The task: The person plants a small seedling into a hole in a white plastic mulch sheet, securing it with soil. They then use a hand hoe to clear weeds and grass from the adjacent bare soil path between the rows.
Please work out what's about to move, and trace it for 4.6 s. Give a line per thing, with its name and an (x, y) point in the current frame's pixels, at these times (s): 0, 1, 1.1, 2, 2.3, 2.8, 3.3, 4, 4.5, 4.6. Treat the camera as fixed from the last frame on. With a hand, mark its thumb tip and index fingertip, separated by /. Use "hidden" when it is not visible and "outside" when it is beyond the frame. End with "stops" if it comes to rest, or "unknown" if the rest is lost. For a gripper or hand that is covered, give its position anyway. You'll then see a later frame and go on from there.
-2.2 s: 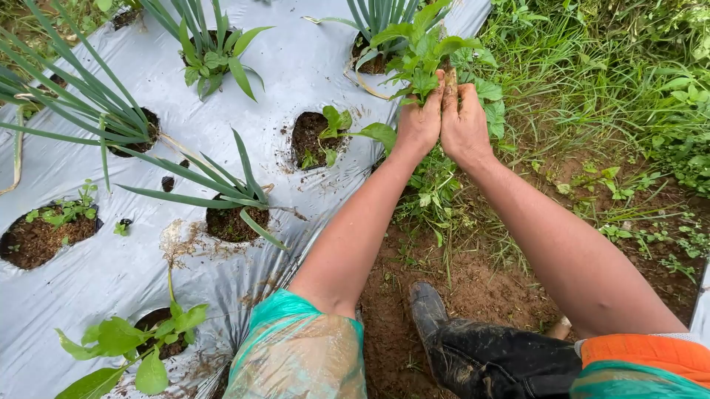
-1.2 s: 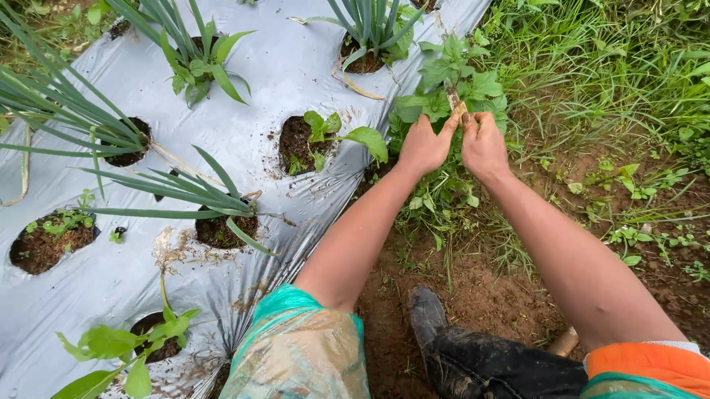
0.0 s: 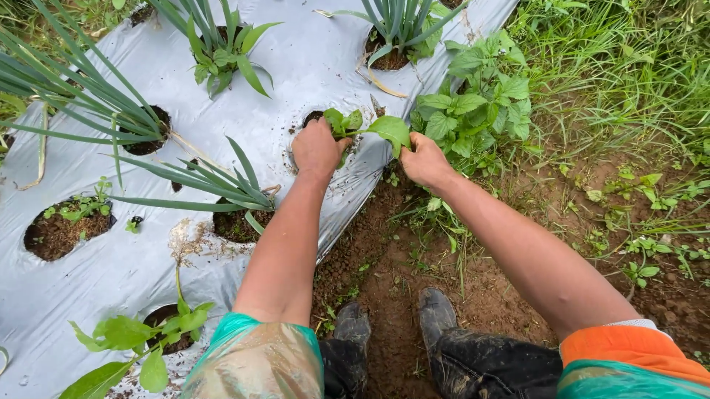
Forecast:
small knife with wooden handle: (390, 124) (352, 112) (350, 113) (349, 115) (348, 119) (350, 114) (349, 115) (343, 125) (351, 110) (352, 112)
broad-leaved seedling: (348, 125) (309, 100) stops
left hand: (349, 143)/(326, 135) (322, 126)/(310, 125) (323, 128)/(312, 127) (322, 130)/(312, 128) (321, 128)/(310, 126) (321, 130)/(311, 129) (321, 131)/(309, 129) (320, 132)/(312, 134) (320, 132)/(305, 128) (319, 133)/(306, 129)
right hand: (395, 152)/(393, 152) (346, 114)/(358, 135) (341, 118)/(354, 139) (340, 125)/(356, 143) (336, 130)/(354, 146) (344, 117)/(360, 137) (349, 120)/(349, 125) (338, 134)/(353, 151) (346, 119)/(362, 135) (345, 123)/(362, 138)

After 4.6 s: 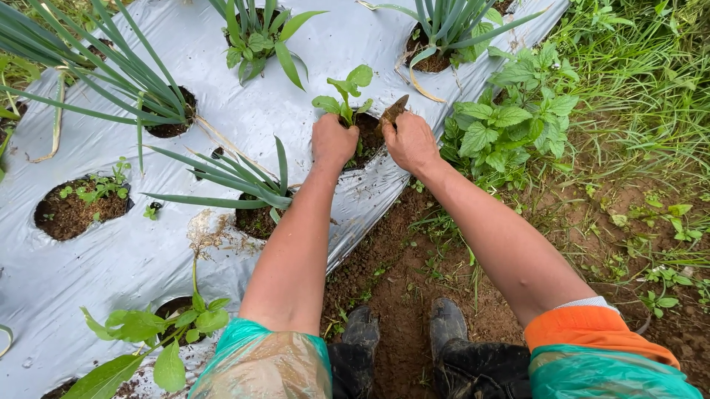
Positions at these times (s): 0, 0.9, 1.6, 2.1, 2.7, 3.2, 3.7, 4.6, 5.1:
small knife with wooden handle: (392, 113) (390, 123) (421, 113) (442, 153) (432, 209) (437, 228) (410, 236) (420, 250) (403, 270)
left hand: (353, 131)/(339, 125) (338, 138)/(344, 129) (357, 138)/(352, 141) (400, 151)/(399, 156) (399, 194)/(398, 200) (427, 200)/(427, 203) (397, 213)/(397, 209) (384, 250)/(391, 237) (378, 250)/(388, 238)
right hand: (384, 124)/(398, 140) (383, 132)/(392, 150) (411, 112)/(420, 129) (427, 157)/(438, 162) (422, 213)/(429, 215) (437, 235)/(447, 228) (417, 238)/(423, 226) (422, 262)/(422, 252) (402, 273)/(403, 260)

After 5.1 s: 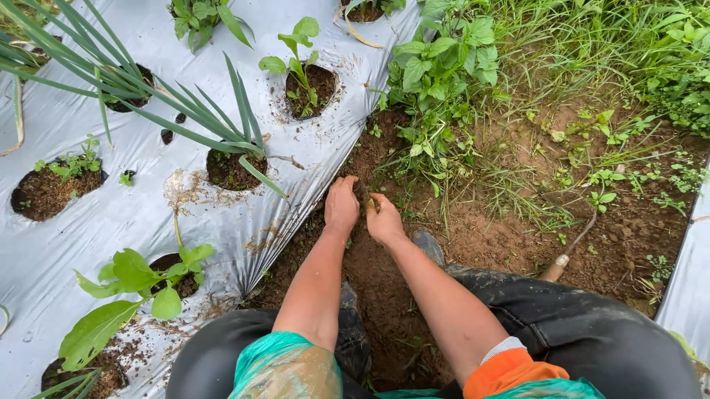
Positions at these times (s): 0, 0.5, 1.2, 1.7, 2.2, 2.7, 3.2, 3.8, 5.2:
small knife with wooden handle: (373, 204) (367, 190) (375, 191) (372, 187) (378, 187) (384, 187) (371, 188) hidden hidden
right hand: (372, 204)/(372, 196) (366, 198)/(369, 184) (375, 192)/(377, 185) (375, 193)/(373, 182) (363, 197)/(361, 183) (390, 192)/(386, 181) (375, 189)/(374, 181) (371, 190)/(369, 179) (388, 181)/(382, 169)

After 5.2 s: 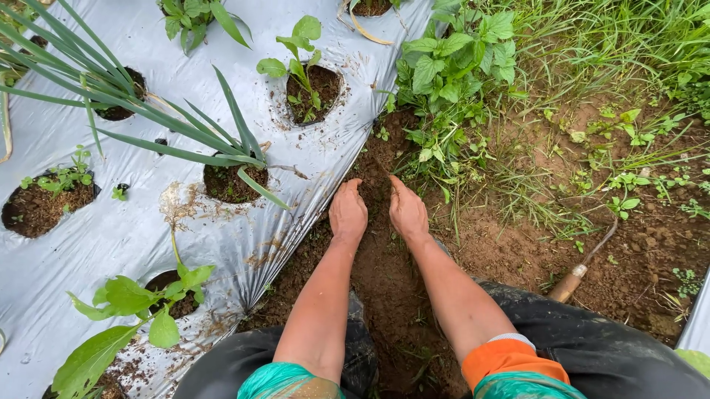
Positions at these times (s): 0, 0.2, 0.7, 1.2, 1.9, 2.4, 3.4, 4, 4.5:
small knife with wooden handle: hidden (392, 182) (398, 182) (403, 183) (410, 185) (419, 192) stops
handful of brown soil: hidden hidden hidden hidden hidden (377, 192) (361, 179) stops
left hand: (353, 194)/(359, 181) (352, 195)/(358, 181) (352, 194)/(358, 182) (355, 193)/(360, 179) (360, 190)/(364, 180) (363, 186)/(364, 184) (348, 179)/(353, 166) stops
right hand: (397, 192)/(391, 177) (397, 188)/(392, 174) (402, 189)/(399, 175) (392, 199)/(386, 185) (410, 194)/(414, 179) (382, 208)/(392, 180) (356, 181)/(369, 166) (357, 179)/(365, 177) (362, 183)/(366, 177)

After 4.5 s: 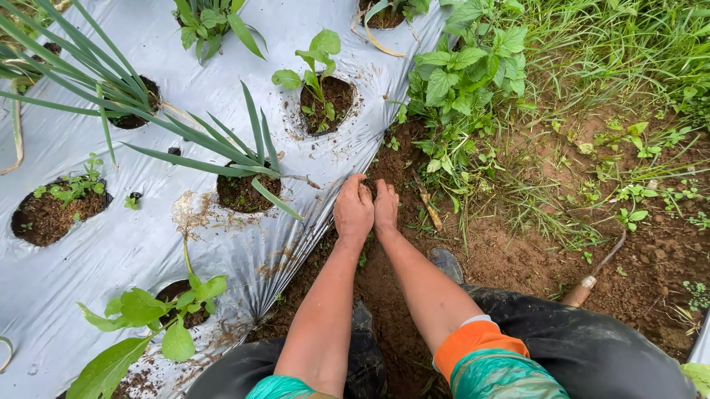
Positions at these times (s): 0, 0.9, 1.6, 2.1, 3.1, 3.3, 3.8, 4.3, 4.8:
broad-leaved seedling: (312, 70) (312, 70) (312, 70) (301, 64) (305, 58) stops
handful of brown soil: (369, 187) (381, 121) (345, 68) (335, 71) (325, 80) (323, 83) (321, 81) (321, 81) (319, 89)
left hand: (358, 189)/(364, 176) (355, 127)/(360, 127) (305, 76)/(309, 85) (314, 100)/(309, 100) (317, 90)/(314, 91) stops
right hand: (370, 192)/(374, 186) (371, 111)/(377, 108) (342, 64)/(350, 62) (330, 66)/(345, 57) (326, 78)/(330, 73) (331, 85)/(332, 74) (337, 82)/(324, 74) (335, 76)/(327, 72) (333, 74)/(329, 68)

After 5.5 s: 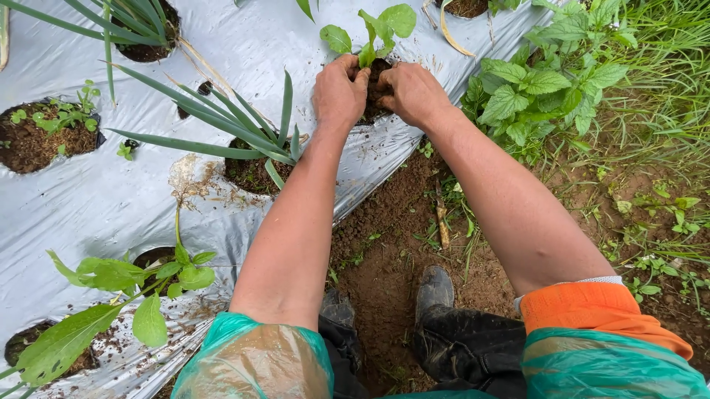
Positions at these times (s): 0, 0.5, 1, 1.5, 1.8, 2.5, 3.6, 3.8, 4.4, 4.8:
broad-leaved seedling: (369, 40) (371, 39) (369, 37) (369, 39) (363, 39) (361, 38) (360, 36) (359, 35) (377, 63) (374, 53)
left hand: (367, 70)/(366, 70) (364, 71)/(366, 74) (364, 71)/(363, 75) (362, 72)/(363, 80) (358, 72)/(353, 86) (362, 100)/(366, 84) (355, 91)/(363, 84) (363, 92)/(361, 75) (348, 93)/(368, 76) (351, 89)/(359, 85)
right hand: (383, 101)/(383, 95) (383, 100)/(383, 102) (381, 89)/(384, 77) (387, 80)/(374, 85) (377, 98)/(368, 89) (386, 99)/(387, 93) (390, 82)/(373, 74) (395, 86)/(375, 74) (389, 104)/(392, 82) (388, 83)/(389, 64)

